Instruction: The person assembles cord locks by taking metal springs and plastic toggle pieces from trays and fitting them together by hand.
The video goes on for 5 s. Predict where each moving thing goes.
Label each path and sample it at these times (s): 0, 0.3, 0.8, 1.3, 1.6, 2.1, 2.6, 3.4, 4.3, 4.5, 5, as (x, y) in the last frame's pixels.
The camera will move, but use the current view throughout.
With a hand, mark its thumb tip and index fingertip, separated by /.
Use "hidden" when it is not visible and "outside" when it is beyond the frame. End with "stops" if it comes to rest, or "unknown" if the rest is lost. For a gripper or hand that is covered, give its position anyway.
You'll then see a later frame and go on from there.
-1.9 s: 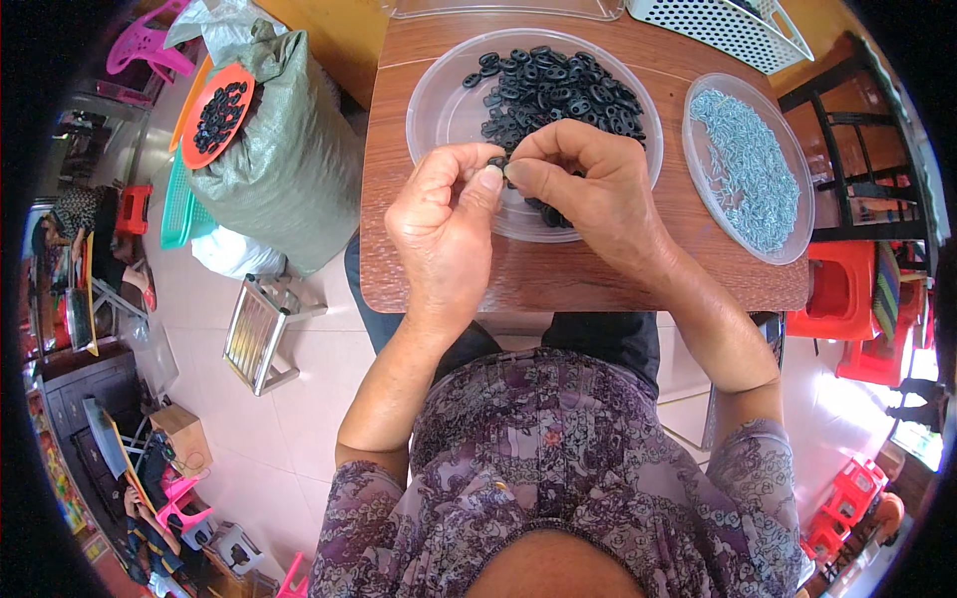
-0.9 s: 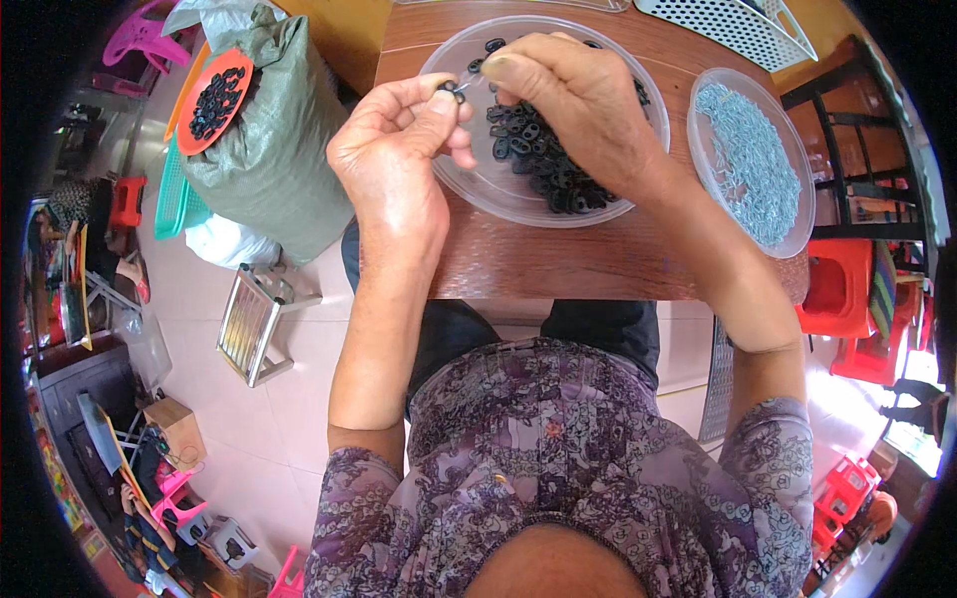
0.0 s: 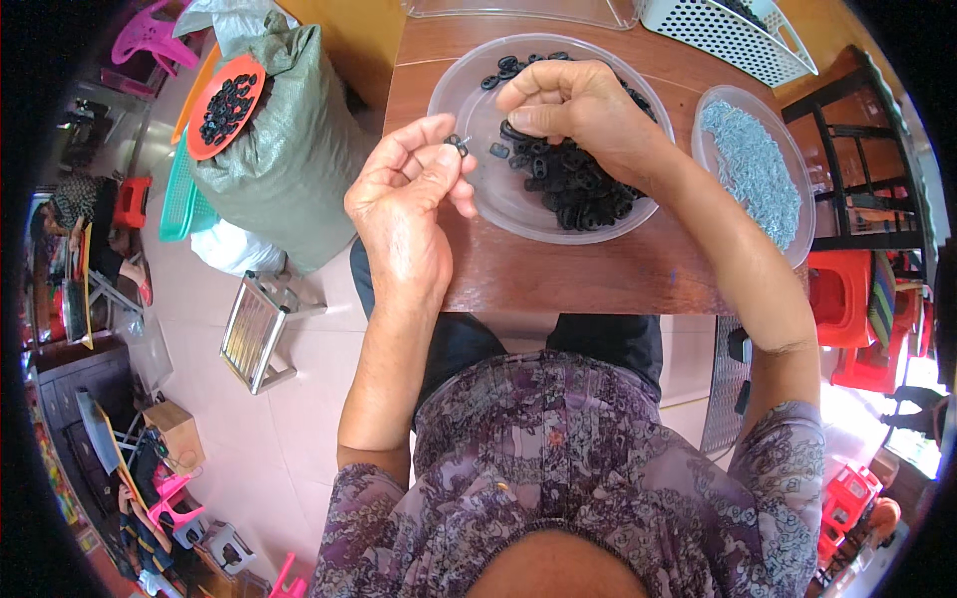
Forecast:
small black plastic cord lock plunger: (456, 144) (461, 133) (459, 122) (474, 129) (470, 127) (469, 132) (486, 157) (502, 167) (517, 173) (520, 177) (518, 183)
small metal spring: (467, 138) (471, 126) (472, 115) (484, 121) (481, 120) (479, 124) (496, 150) hidden hidden hidden hidden
black oval cord lock housing: (516, 130) (500, 139) (491, 148) (497, 162) (492, 162) (499, 146) (518, 143) (515, 151) (519, 159) stops
left hand: (450, 143)/(452, 129) (456, 134)/(455, 124) (458, 124)/(457, 117) (472, 130)/(469, 121) (467, 133)/(459, 122) (465, 137)/(458, 125) (482, 162)/(479, 139) (501, 169)/(492, 149) (518, 171)/(506, 137) (523, 177)/(510, 137) (513, 180)/(507, 136)
right hand: (512, 118)/(505, 109) (507, 123)/(499, 117) (501, 153)/(491, 131) (511, 165)/(500, 154) (509, 168)/(504, 152) (509, 158)/(508, 146) (535, 146)/(519, 131) (533, 151)/(515, 141) (540, 160)/(533, 152) (545, 164)/(538, 155) (543, 199)/(537, 162)

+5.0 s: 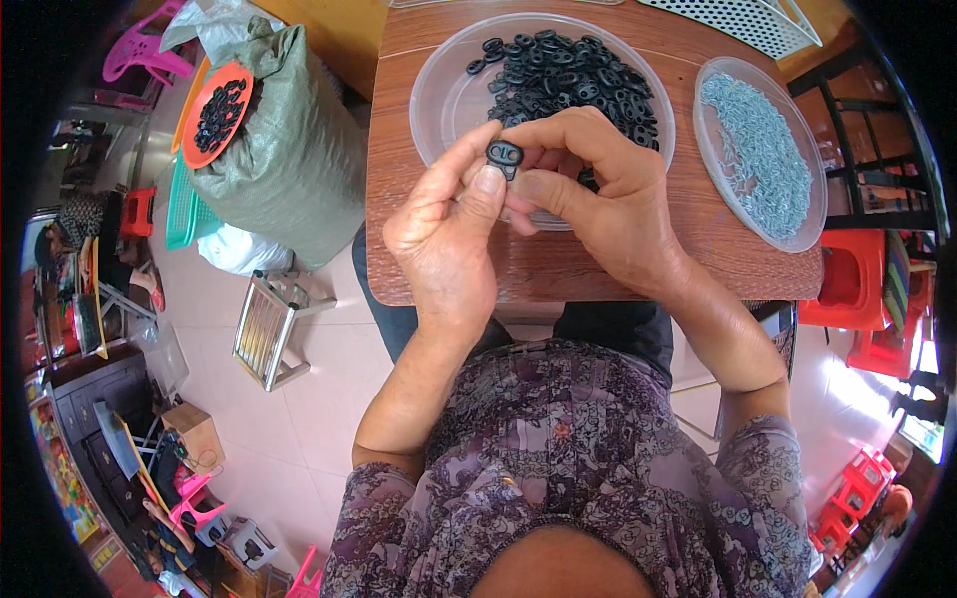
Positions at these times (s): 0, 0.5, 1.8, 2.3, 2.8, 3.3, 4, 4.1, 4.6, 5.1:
black oval cord lock housing: (504, 152) (502, 159) (500, 164) (502, 162) (552, 134) hidden hidden hidden hidden hidden
small black plastic cord lock plunger: hidden hidden hidden hidden hidden hidden (482, 142) (482, 143) (463, 139) (505, 178)
left hand: (496, 168)/(489, 122) (489, 178)/(483, 133) (474, 178)/(465, 147) (479, 172)/(475, 155) (533, 138)/(533, 111) (447, 134)/(440, 119) (470, 148)/(472, 128) (467, 146)/(469, 131) (459, 142)/(460, 129) (506, 179)/(496, 171)
right hand: (530, 185)/(521, 147) (523, 192)/(517, 151) (515, 186)/(516, 149) (519, 172)/(512, 145) (570, 146)/(568, 124) outside (738, 102)/(735, 98) (728, 123)/(725, 118) (703, 142)/(703, 140) (656, 135)/(663, 128)

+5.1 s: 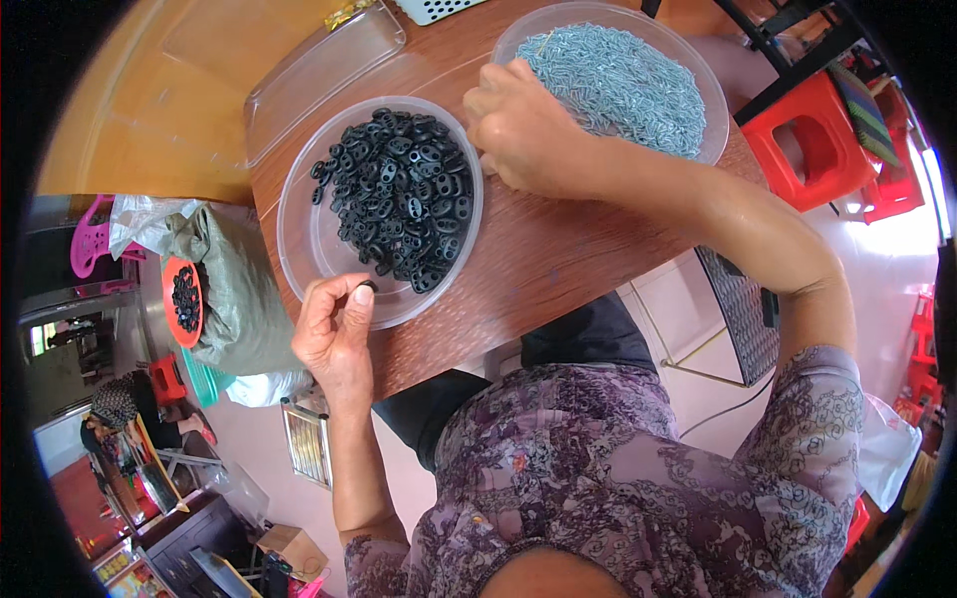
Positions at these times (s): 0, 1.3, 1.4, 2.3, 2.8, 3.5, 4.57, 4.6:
small black plastic cord lock plunger: (368, 286) (349, 284) (349, 286) (348, 273) (347, 263) (353, 252) (362, 267) (361, 268)
small metal spring: hidden hidden hidden hidden (354, 252) hidden (371, 262) (370, 262)
left hand: (367, 288)/(360, 283) (347, 284)/(339, 283) (347, 287)/(339, 286) (398, 277)/(392, 272) (337, 268)/(337, 255) (352, 253)/(348, 239) (358, 273)/(358, 258) (359, 272)/(359, 258)
right hand: (490, 152)/(492, 142) (493, 147)/(490, 150) (491, 148)/(492, 151) (431, 164)/(444, 158) (367, 246)/(364, 241) (379, 263)/(365, 249) (382, 256)/(360, 232) (383, 255)/(361, 231)

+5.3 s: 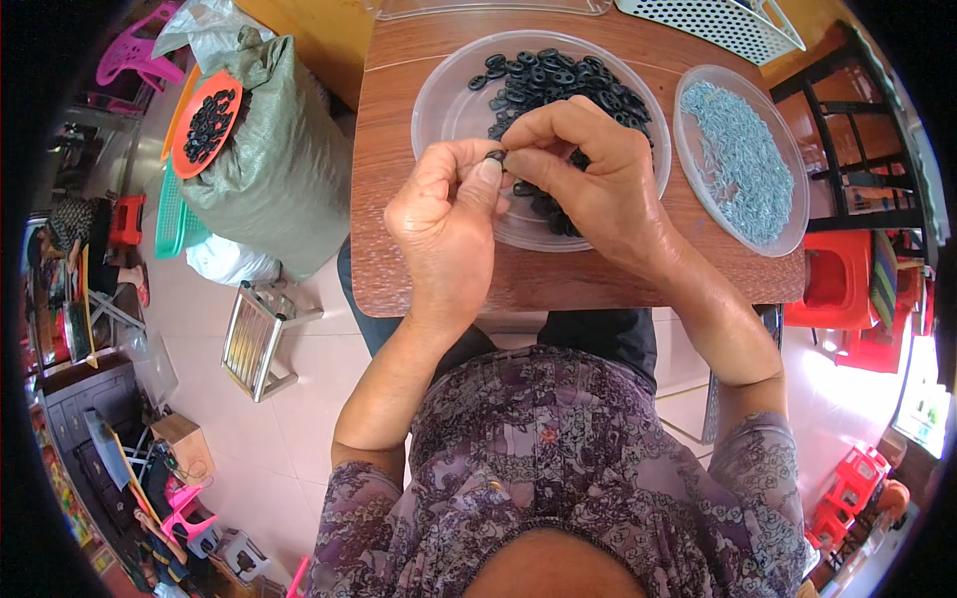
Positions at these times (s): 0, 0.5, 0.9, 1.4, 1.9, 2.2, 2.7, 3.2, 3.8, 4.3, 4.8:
small black plastic cord lock plunger: (495, 157) (497, 164) (488, 154) (400, 161) (454, 141) (424, 149) (423, 149) (422, 151) (426, 155) (439, 155) (445, 159)
small metal spring: (505, 152) (501, 148) (498, 145) (407, 152) (463, 130) (432, 139) (429, 139) (431, 141) (435, 147) (447, 148) (454, 152)
black oval cord lock housing: (477, 82) (477, 82) (477, 82) (477, 82) (477, 82) (477, 82) (477, 89) (479, 99) (475, 114) (470, 134) (474, 147)
left hand: (496, 161)/(499, 150) (497, 168)/(501, 159) (484, 159)/(489, 150) (420, 149)/(425, 140) (403, 163)/(405, 154) (422, 145)/(425, 137) (415, 149)/(418, 138) (414, 153)/(417, 141) (417, 156)/(421, 144) (432, 156)/(436, 146) (434, 160)/(440, 151)
right hand: (523, 159)/(521, 146) (518, 166)/(521, 165) (524, 147)/(522, 145) (884, 493)/(890, 488) (805, 359)/(824, 347) (576, 158)/(575, 118) (502, 87)/(490, 84) (484, 100)/(481, 91) (495, 103)/(491, 96) (478, 125)/(460, 117) (489, 149)/(477, 125)

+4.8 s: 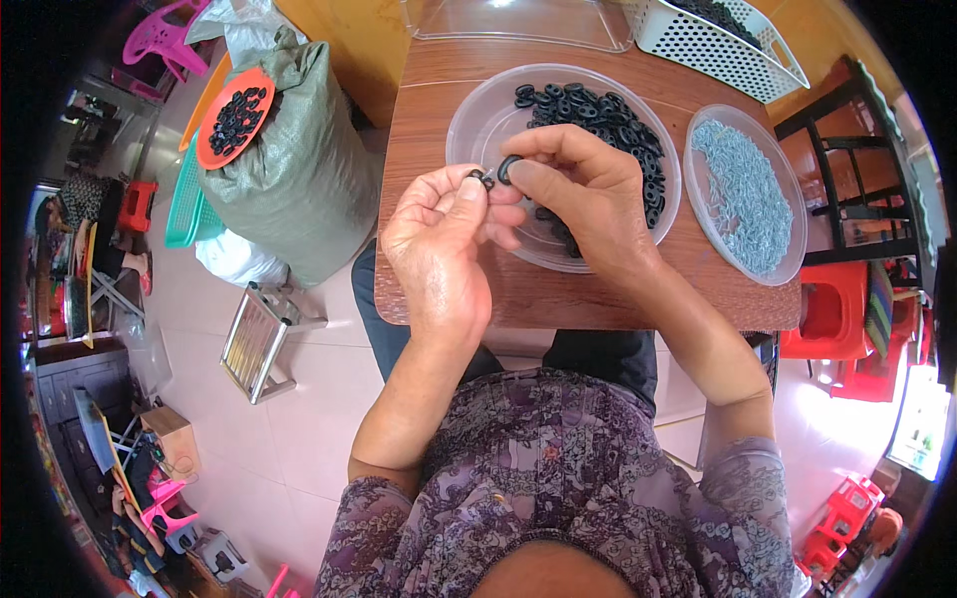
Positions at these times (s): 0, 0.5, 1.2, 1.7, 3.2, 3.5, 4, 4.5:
small black plastic cord lock plunger: (480, 178) (496, 186) (514, 198) hidden (509, 198) (515, 203) (523, 203) (526, 195)
small metal spring: (489, 172) (506, 181) (523, 191) hidden hidden hidden hidden hidden
black oval cord lock housing: (508, 169) (525, 189) (527, 178) (527, 180) (518, 189) (521, 192) (527, 191) (529, 183)
left hand: (470, 178)/(475, 170) (486, 185)/(489, 178) (505, 198)/(502, 181) unknown
right hand: (521, 172)/(511, 149) (538, 195)/(534, 179) (547, 172)/(528, 169) (544, 178)/(532, 175) (537, 195)/(531, 180) (543, 195)/(536, 183) (547, 189)/(539, 179) (548, 199)/(544, 174)

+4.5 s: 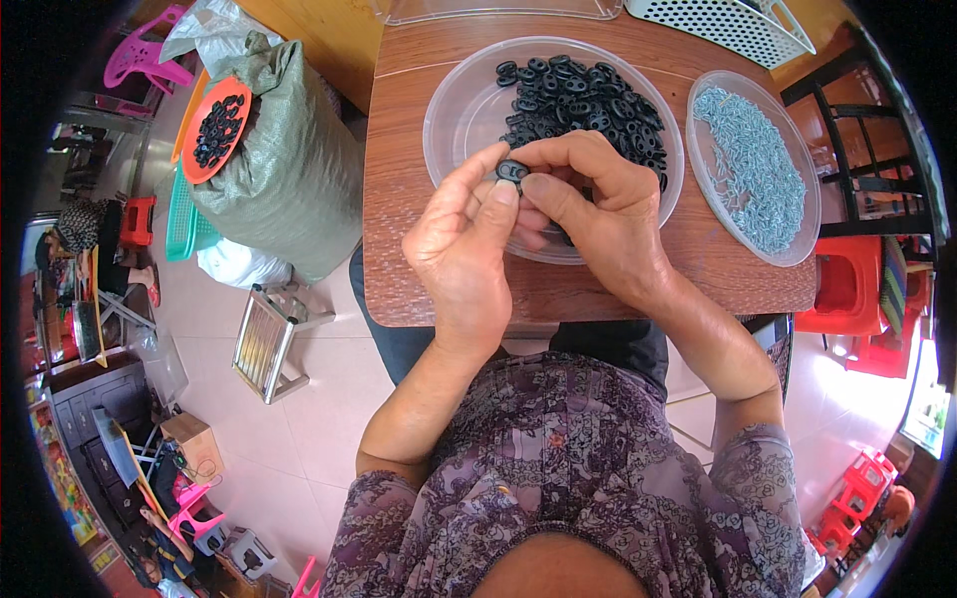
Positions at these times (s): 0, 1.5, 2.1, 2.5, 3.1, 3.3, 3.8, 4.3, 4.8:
small black plastic cord lock plunger: (510, 184) (520, 192) (520, 206) hidden hidden hidden hidden hidden hidden
black oval cord lock housing: (513, 170) (521, 178) (523, 193) (520, 201) (649, 32) hidden hidden hidden hidden
small black plastic cord lock plunger: hidden hidden hidden hidden hidden hidden hidden (513, 160) (533, 173)
left hand: (507, 187)/(500, 149) (506, 191)/(495, 151) (501, 208)/(490, 172) (499, 209)/(501, 181) (482, 164)/(487, 141) (514, 174)/(519, 155) (509, 195)/(517, 185) (497, 167)/(507, 149) (516, 190)/(526, 161)
right hand: (535, 187)/(529, 160) (532, 209)/(540, 167) (530, 214)/(541, 185) (532, 214)/(542, 193) (664, 33)/(660, 25) outside outside (661, 54)/(653, 42) (557, 169)/(555, 172)

